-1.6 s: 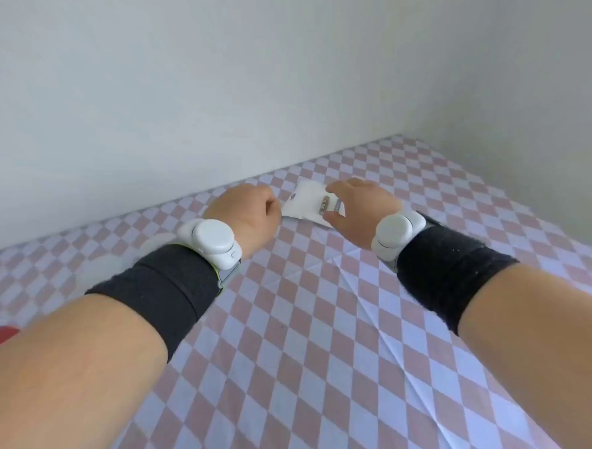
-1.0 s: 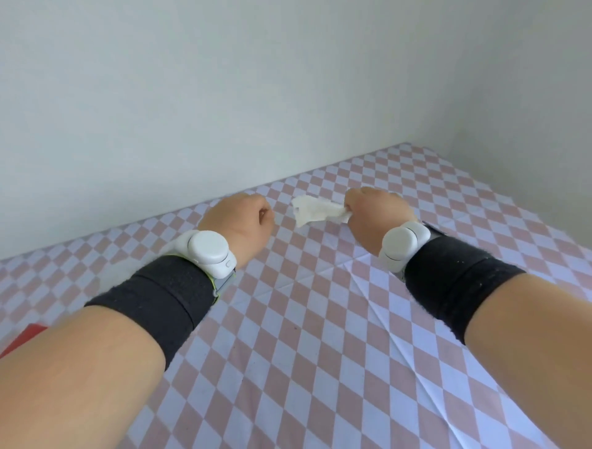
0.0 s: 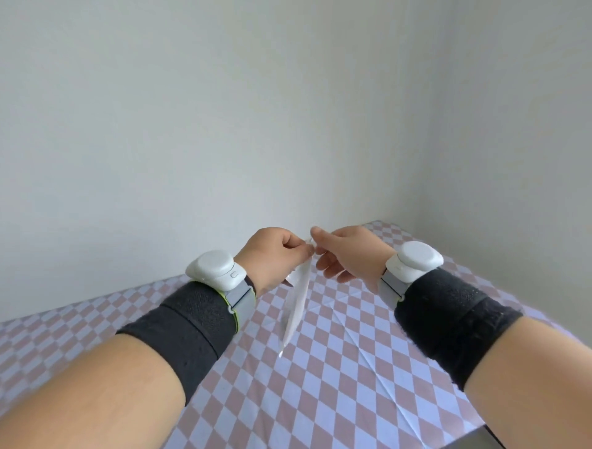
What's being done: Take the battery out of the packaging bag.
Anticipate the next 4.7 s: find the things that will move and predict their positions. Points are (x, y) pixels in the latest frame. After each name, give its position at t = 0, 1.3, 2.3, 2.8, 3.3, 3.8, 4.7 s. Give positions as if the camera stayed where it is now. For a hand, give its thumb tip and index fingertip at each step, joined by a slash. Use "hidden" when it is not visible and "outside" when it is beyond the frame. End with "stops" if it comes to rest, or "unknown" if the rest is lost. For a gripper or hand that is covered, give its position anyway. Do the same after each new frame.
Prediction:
white plastic packaging bag: (296, 298) (315, 300) (314, 267) (333, 261) (317, 256) (331, 295) (324, 254)
bunch of blue and gold batteries: hidden hidden hidden hidden (367, 273) (358, 275) (291, 334)
left hand: (314, 242)/(306, 256) (295, 266)/(298, 275) (307, 226)/(310, 231) (336, 196)/(339, 196) (282, 237)/(261, 218) (312, 324)/(275, 290) (306, 327)/(283, 300)
right hand: (312, 229)/(315, 255) (334, 265)/(347, 269) (368, 235)/(359, 265) (344, 271)/(333, 287) (357, 246)/(357, 249) (350, 257)/(359, 244) (332, 215)/(341, 202)

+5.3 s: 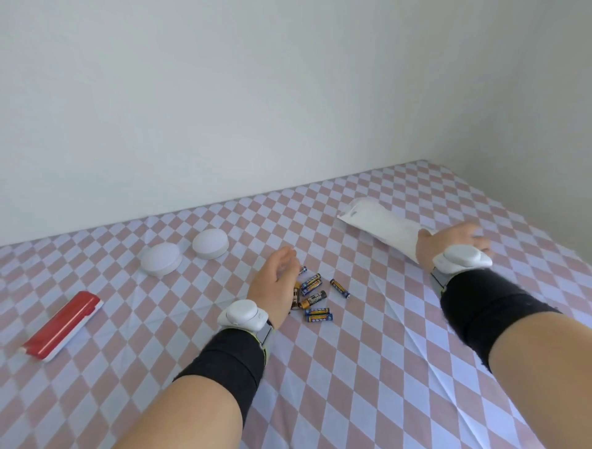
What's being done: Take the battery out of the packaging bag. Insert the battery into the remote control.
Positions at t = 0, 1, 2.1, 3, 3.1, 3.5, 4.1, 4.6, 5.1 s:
white plastic packaging bag: (386, 227) (403, 227) stops
red and white remote control: (63, 325) (48, 304) outside outside outside (55, 427) (128, 401) (127, 408) (118, 403)
white battery cover: hidden hidden (58, 300) (106, 366) (173, 370) (233, 436) stops
blue battery: hidden hidden hidden (130, 327) (123, 338) (138, 354) (176, 362) (162, 380) (143, 388)
blue battery: hidden hidden hidden (139, 309) (132, 320) (144, 341) (180, 355) (180, 356) (171, 355)
blue battery: hidden hidden hidden (129, 313) (121, 324) (135, 344) (175, 357) (174, 358) (164, 357)
left hand: (294, 260)/(294, 247) (111, 294)/(90, 273) (30, 228)/(112, 218) (94, 268)/(160, 266) (89, 283)/(155, 281) (107, 307)/(161, 303) (149, 333)/(176, 312) (150, 336)/(178, 316) (137, 337)/(168, 314)
right hand: (433, 239)/(457, 239) (165, 240)/(178, 215) (64, 274)/(49, 233) (150, 288)/(158, 282) (187, 307)/(192, 302) (222, 378)/(218, 355) (162, 380)/(146, 331) (172, 376)/(167, 342) (164, 385)/(164, 375)

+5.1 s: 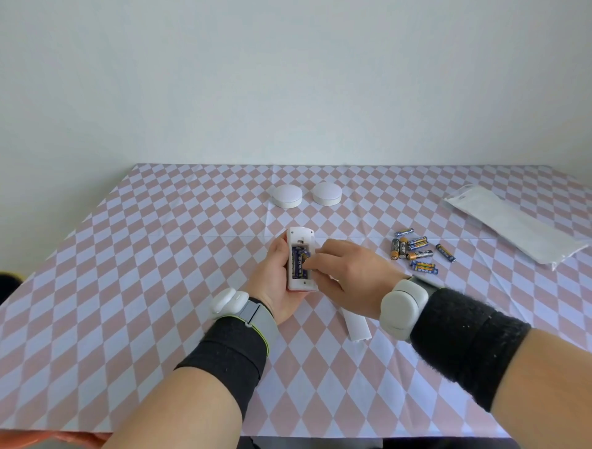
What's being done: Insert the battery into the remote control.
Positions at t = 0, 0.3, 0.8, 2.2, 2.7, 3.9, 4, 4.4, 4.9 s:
blue battery: (306, 262) (338, 252) hidden (334, 270) stops
blue battery: (300, 262) (297, 259) (301, 262) (341, 240) hidden hidden (328, 276) stops
blue battery: (295, 262) (291, 260) (295, 262) (297, 263) (299, 262) (311, 257) (331, 250) hidden hidden
right hand: (314, 268)/(307, 267) (339, 254)/(335, 247) (309, 254)/(303, 252) (347, 224)/(349, 222) (323, 238)/(319, 235) (311, 241)/(316, 238) (333, 229)/(335, 229) (325, 252)/(323, 246) (297, 283)/(303, 273)

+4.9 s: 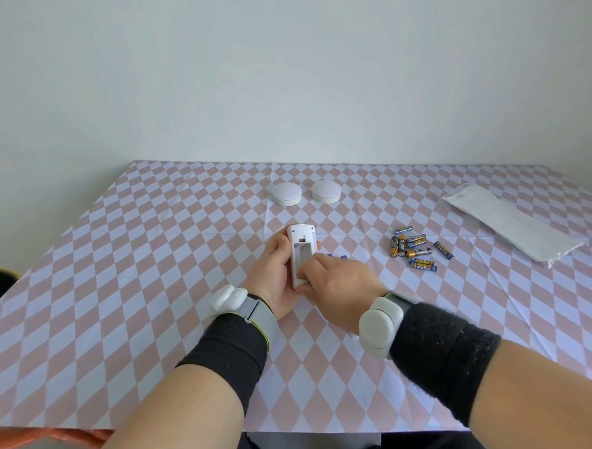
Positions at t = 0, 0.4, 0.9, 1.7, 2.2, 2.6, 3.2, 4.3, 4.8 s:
black and gold battery: hidden hidden hidden hidden hidden (388, 248) (318, 246) (309, 265) (310, 267)
right hand: (297, 278)/(303, 268) (308, 260)/(308, 241) (309, 239)/(308, 226) (307, 241)/(311, 224) (394, 248)/(386, 231) (389, 245)/(381, 234) (322, 240)/(324, 234) (313, 254)/(320, 261) (315, 247)/(326, 245)

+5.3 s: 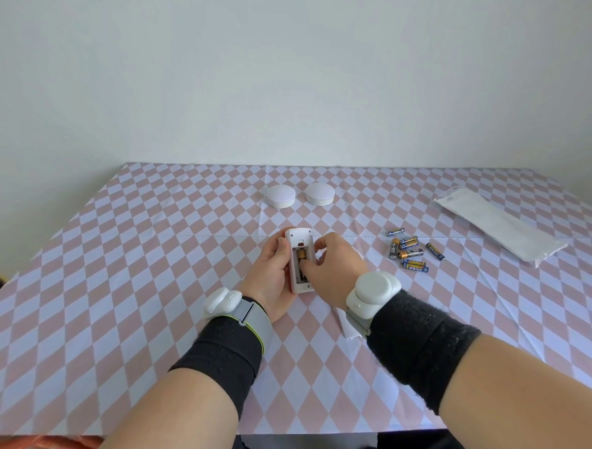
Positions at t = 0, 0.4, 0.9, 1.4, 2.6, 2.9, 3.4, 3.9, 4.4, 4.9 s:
black and gold battery: hidden hidden hidden hidden (305, 251) (299, 251) (299, 255) (304, 267) stops
right hand: (306, 254)/(315, 245) (303, 245)/(300, 227) (310, 242)/(306, 215) (394, 248)/(392, 245) (308, 250)/(311, 241) (301, 253)/(304, 254) (300, 258)/(301, 250) (296, 248)/(311, 234) (303, 246)/(294, 225) (306, 246)/(307, 230)

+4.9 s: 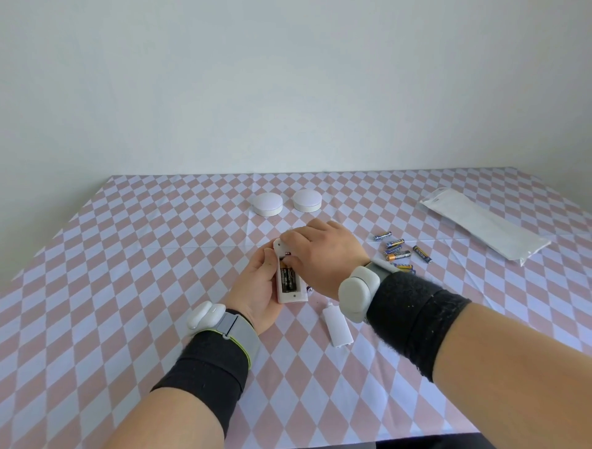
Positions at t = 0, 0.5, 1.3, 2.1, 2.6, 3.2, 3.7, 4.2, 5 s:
red and white remote control: (290, 272) (288, 270) (285, 271) (283, 270) (286, 270) (285, 270) (288, 271) (293, 238) (310, 217)
white battery cover: (338, 326) (338, 326) (338, 326) (338, 326) (338, 326) (338, 326) (347, 339) (335, 247) (330, 224)
black and gold battery: (286, 278) (283, 275) (280, 274) (280, 272) (278, 274) (277, 275) (281, 276) (286, 241) hidden
black and gold battery: hidden hidden (300, 271) (283, 271) (284, 275) (283, 276) (286, 276) (292, 242) hidden
left hand: (273, 251)/(289, 244) (268, 246)/(287, 240) (271, 248)/(289, 244) (270, 248)/(290, 243) (271, 246)/(289, 243) (269, 245)/(286, 243) (271, 245)/(287, 244) (274, 208)/(296, 204) (291, 182)/(314, 175)
right hand: (291, 256)/(291, 239) (386, 248)/(394, 243) (301, 279)/(298, 262) (287, 278)/(288, 277) (293, 267)/(298, 258) (308, 265)/(312, 267) (326, 317)/(329, 302) (320, 214)/(321, 212) (313, 191)/(313, 187)

